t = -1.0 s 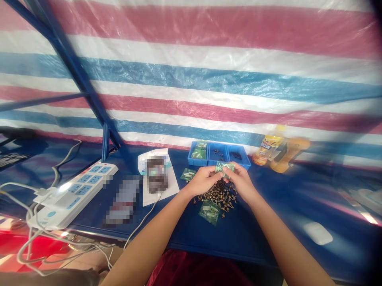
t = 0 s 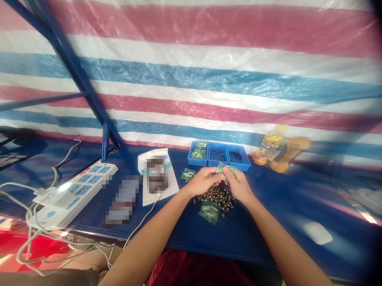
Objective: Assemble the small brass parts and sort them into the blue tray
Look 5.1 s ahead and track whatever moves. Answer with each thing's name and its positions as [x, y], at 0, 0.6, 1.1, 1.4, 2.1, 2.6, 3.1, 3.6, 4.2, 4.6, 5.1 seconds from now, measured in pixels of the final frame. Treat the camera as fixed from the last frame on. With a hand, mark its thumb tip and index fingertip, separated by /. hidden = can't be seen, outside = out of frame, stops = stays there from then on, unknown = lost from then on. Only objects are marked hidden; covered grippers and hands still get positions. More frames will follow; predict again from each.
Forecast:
left hand: [225, 175]/[223, 182] [225, 175]/[223, 182] [226, 176]/[223, 182] [225, 176]/[223, 182] [225, 176]/[225, 181] [225, 176]/[223, 182] [225, 176]/[225, 182] [226, 176]/[224, 182] [225, 176]/[224, 182] [220, 168]/[212, 175] [213, 165]/[216, 163]
right hand: [225, 168]/[225, 182] [225, 169]/[223, 182] [225, 170]/[225, 182] [225, 169]/[224, 182] [224, 170]/[223, 181] [224, 170]/[224, 181] [224, 170]/[224, 181] [223, 170]/[223, 181] [223, 170]/[224, 182] [224, 168]/[223, 171] [224, 167]/[223, 167]

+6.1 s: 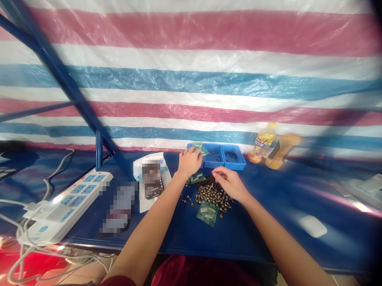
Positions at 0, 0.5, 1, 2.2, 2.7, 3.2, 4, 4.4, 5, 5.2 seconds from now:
small green plastic packet: [201, 149] [196, 151] [197, 150] [200, 152] [199, 152] [197, 153] [194, 155] stops
left hand: [203, 156]/[202, 155] [192, 146]/[190, 147] [194, 149]/[195, 151] [195, 145]/[198, 144] [194, 151]/[195, 152] [197, 160]/[204, 158] [208, 175]/[213, 175] [213, 173]/[215, 176] [214, 172]/[214, 170] [208, 165]/[209, 163]
right hand: [214, 174]/[212, 175] [214, 176]/[212, 177] [213, 177]/[211, 177] [213, 176]/[210, 178] [213, 176]/[210, 178] [217, 179]/[215, 178] [218, 177]/[214, 178] [215, 175]/[213, 173] [218, 170]/[217, 175] [222, 168]/[221, 168]

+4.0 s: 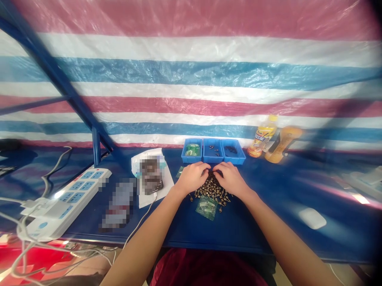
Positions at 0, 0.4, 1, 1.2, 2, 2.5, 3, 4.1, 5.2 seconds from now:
left hand: [206, 170]/[211, 170] [211, 168]/[214, 170] [212, 166]/[213, 164] [206, 159]/[207, 158] [205, 163]/[208, 163] [210, 175]/[213, 175] [210, 173]/[214, 173] [213, 168]/[214, 167] [208, 170]/[210, 168]
right hand: [216, 172]/[212, 172] [213, 170]/[211, 167] [216, 164]/[216, 169] [220, 162]/[220, 162] [225, 166]/[225, 169] [218, 175]/[216, 176] [218, 172]/[217, 174] [216, 165]/[219, 174] [228, 168]/[225, 168]

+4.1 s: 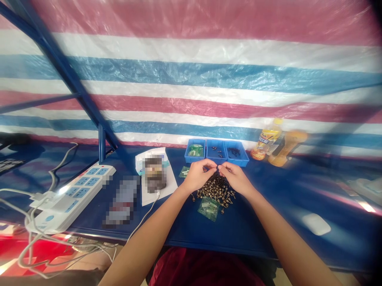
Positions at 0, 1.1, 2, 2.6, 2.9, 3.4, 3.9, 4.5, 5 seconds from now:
left hand: [216, 169]/[217, 168] [210, 171]/[213, 169] [213, 174]/[215, 172] [216, 173]/[217, 171] [222, 175]/[220, 175] [219, 171]/[221, 174] [215, 170]/[216, 175] stops
right hand: [219, 166]/[222, 175] [230, 169]/[227, 169] [227, 172]/[226, 173] [224, 166]/[223, 166] [219, 166]/[219, 166] [218, 166]/[218, 165] [217, 167]/[215, 168] [225, 162]/[224, 161] [222, 164]/[219, 162]

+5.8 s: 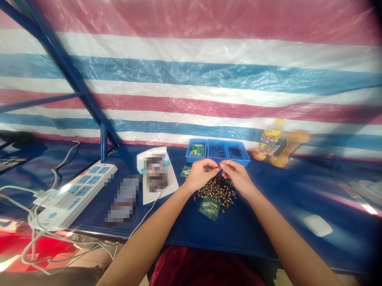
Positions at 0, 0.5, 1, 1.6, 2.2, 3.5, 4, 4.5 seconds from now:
right hand: [221, 164]/[219, 166] [219, 165]/[219, 169] [220, 164]/[221, 173] [220, 165]/[221, 174] [220, 165]/[222, 173] [220, 166]/[224, 176] [220, 167]/[225, 177] [220, 167]/[227, 177]

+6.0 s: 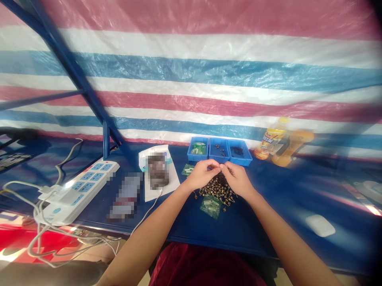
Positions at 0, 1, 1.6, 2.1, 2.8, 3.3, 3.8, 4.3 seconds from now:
right hand: [222, 166]/[228, 176] [222, 166]/[225, 174] [222, 166]/[225, 175] [223, 165]/[226, 174] [224, 164]/[227, 174] [221, 166]/[223, 174] [222, 166]/[223, 173] [222, 166]/[222, 170]

